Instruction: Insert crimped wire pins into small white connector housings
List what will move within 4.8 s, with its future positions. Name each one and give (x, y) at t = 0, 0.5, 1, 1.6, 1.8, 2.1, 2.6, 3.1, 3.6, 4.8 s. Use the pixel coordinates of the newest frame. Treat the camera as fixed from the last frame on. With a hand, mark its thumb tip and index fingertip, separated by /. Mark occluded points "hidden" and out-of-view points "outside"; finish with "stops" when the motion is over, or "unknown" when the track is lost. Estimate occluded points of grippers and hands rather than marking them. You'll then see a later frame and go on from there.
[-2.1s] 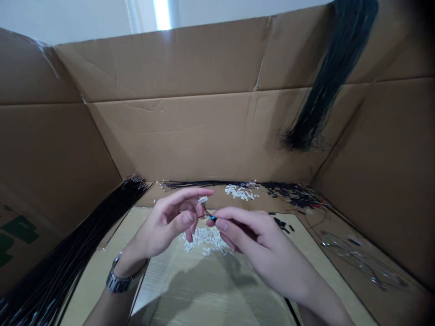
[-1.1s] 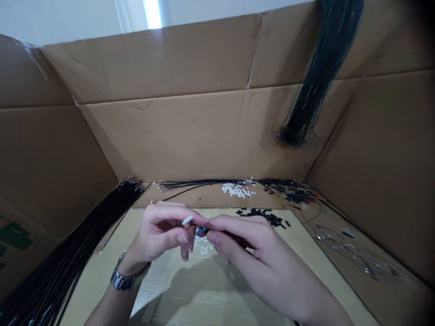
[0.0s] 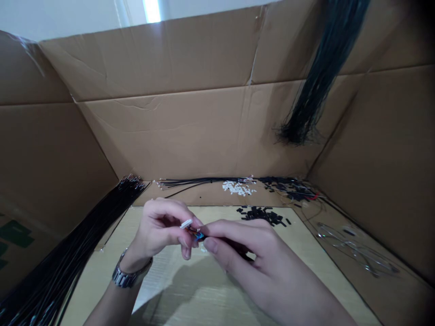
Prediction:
black cable with colored wire ends: (201, 236) (201, 231) (229, 254) (201, 252) (199, 252) (206, 254) (215, 251) (212, 251) (214, 256) (222, 245)
small white connector housing: (186, 223) (189, 222) (193, 212) (185, 202) (188, 200) (193, 195) (204, 190) (200, 188) (200, 187) (194, 213)
left hand: (193, 244)/(198, 226) (196, 231)/(198, 222) (197, 218)/(202, 211) (187, 207)/(195, 205) (190, 205)/(198, 202) (204, 222)/(198, 186) (200, 205)/(202, 196) (201, 199)/(201, 203) (203, 201)/(203, 202) (194, 209)/(194, 223)
right hand: (202, 240)/(184, 256) (198, 230)/(190, 235) (207, 213)/(209, 225) (205, 230)/(200, 228) (198, 226)/(197, 224) (202, 214)/(204, 217) (210, 208)/(213, 210) (209, 207)/(203, 210) (208, 210)/(210, 198) (205, 228)/(196, 235)

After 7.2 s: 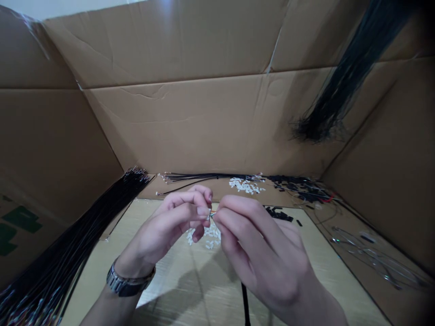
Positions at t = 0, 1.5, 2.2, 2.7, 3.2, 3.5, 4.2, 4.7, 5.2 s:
black cable with colored wire ends: (245, 299) (260, 269) (291, 318) (268, 319) (255, 308) (251, 308) (253, 324) outside (250, 317)
small white connector housing: (207, 215) (214, 198) (213, 210) (204, 209) (203, 214) (207, 214) (208, 220) stops
left hand: (211, 213)/(206, 226) (219, 210)/(221, 209) (218, 201)/(214, 228) (210, 198)/(203, 225) (207, 201)/(202, 232) (207, 201)/(204, 228) (210, 205)/(204, 238) (211, 207)/(204, 240) (208, 205)/(198, 240)
right hand: (223, 222)/(208, 206) (231, 197)/(220, 198) (227, 212)/(218, 217) (229, 234)/(207, 232) (221, 235)/(205, 237) (225, 236)/(216, 249) (227, 236)/(221, 248) (227, 237)/(221, 248) (226, 237)/(214, 246)

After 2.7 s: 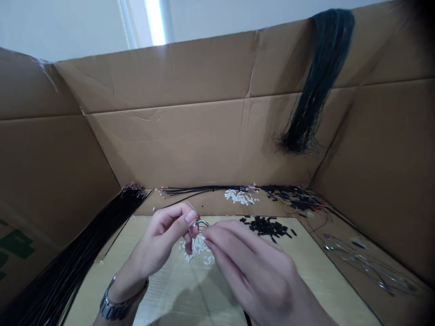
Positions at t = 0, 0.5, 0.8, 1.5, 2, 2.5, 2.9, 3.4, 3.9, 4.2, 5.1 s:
black cable with colored wire ends: (247, 318) (236, 309) (233, 309) (232, 320) (235, 325) (232, 317) (226, 314) (232, 294) (233, 292) (227, 288) (230, 298)
small white connector housing: (195, 223) (193, 228) (197, 227) (197, 232) (199, 234) (197, 232) (198, 230) (203, 218) (202, 215) (199, 213) (196, 213)
left hand: (199, 212)/(194, 238) (196, 216)/(193, 244) (197, 215)/(195, 241) (199, 219)/(195, 249) (200, 220)/(195, 251) (198, 219)/(190, 252) (200, 218)/(195, 252) (205, 220)/(210, 229) (205, 225)/(202, 231) (200, 220)/(199, 230) (200, 227)/(202, 232)
right hand: (216, 244)/(197, 244) (209, 245)/(195, 248) (212, 246)/(204, 258) (213, 246)/(207, 256) (214, 246)/(207, 257) (214, 247)/(202, 256) (210, 243)/(200, 252) (214, 228)/(209, 230) (213, 231)/(202, 232) (209, 230)/(205, 235) (201, 223)/(203, 230)

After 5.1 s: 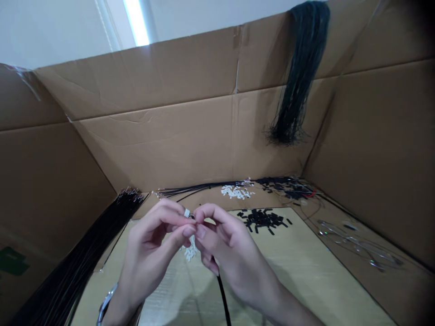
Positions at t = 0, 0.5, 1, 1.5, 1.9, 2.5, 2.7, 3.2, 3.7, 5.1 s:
black cable with colored wire ends: (222, 292) (225, 318) (213, 318) (211, 317) (212, 320) (212, 319) (211, 317) (209, 315) (210, 311) (230, 289)
small white connector housing: (187, 213) hidden hidden hidden (191, 238) (193, 240) (193, 239) (195, 238) (195, 237) (200, 224)
left hand: (192, 226)/(194, 230) (188, 219)/(184, 248) (185, 221)/(169, 256) (183, 217)/(174, 253) (187, 222)/(174, 257) (189, 227)/(170, 258) (189, 226)/(171, 256) (191, 227)/(172, 253) (195, 227)/(175, 250) (199, 224)/(203, 229)
right hand: (191, 222)/(195, 229) (197, 242)/(192, 254) (197, 250)/(182, 249) (194, 245)/(180, 247) (201, 250)/(188, 251) (197, 259)/(183, 262) (172, 269)/(175, 257) (200, 248)/(187, 251) (201, 247)/(188, 246) (210, 226)/(207, 234)

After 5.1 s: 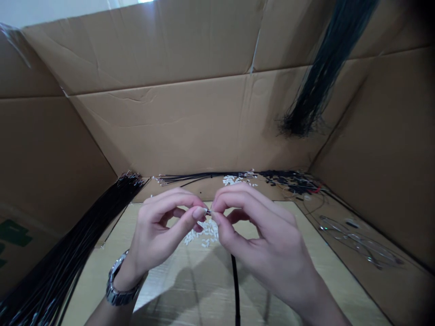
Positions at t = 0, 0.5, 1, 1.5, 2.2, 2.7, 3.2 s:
black cable with colored wire ends: (236, 281) (234, 277) (235, 273) (234, 270) (235, 275) (236, 283) (238, 293)
small white connector housing: (205, 211) (204, 208) (205, 207) (204, 202) stops
left hand: (203, 211)/(208, 216) (204, 208)/(206, 214) (206, 203)/(206, 211) (206, 200)/(206, 205) (203, 198)/(205, 205) (202, 198)/(204, 206) (205, 201)/(207, 208)
right hand: (216, 214)/(213, 222) (214, 210)/(209, 216) (218, 207)/(215, 216) (213, 202)/(213, 211) (215, 200)/(215, 211) (214, 201)/(210, 210) (214, 203)/(210, 210)

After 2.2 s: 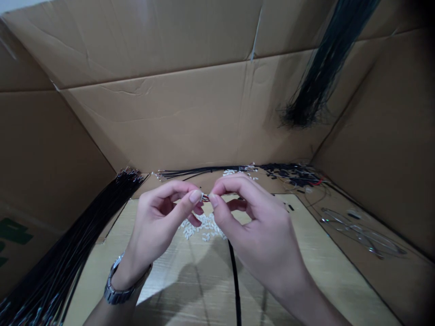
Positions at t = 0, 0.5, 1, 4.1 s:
black cable with colored wire ends: (235, 272) (236, 281) (238, 291) (175, 187)
small white connector housing: (202, 196) (201, 195) (203, 197) (86, 155)
left hand: (200, 192)/(202, 199) (199, 192)/(202, 201) (203, 195)/(205, 202) (91, 164)/(116, 164)
right hand: (213, 193)/(213, 205) (212, 195)/(208, 204) (212, 197)/(208, 204) (247, 218)/(246, 209)

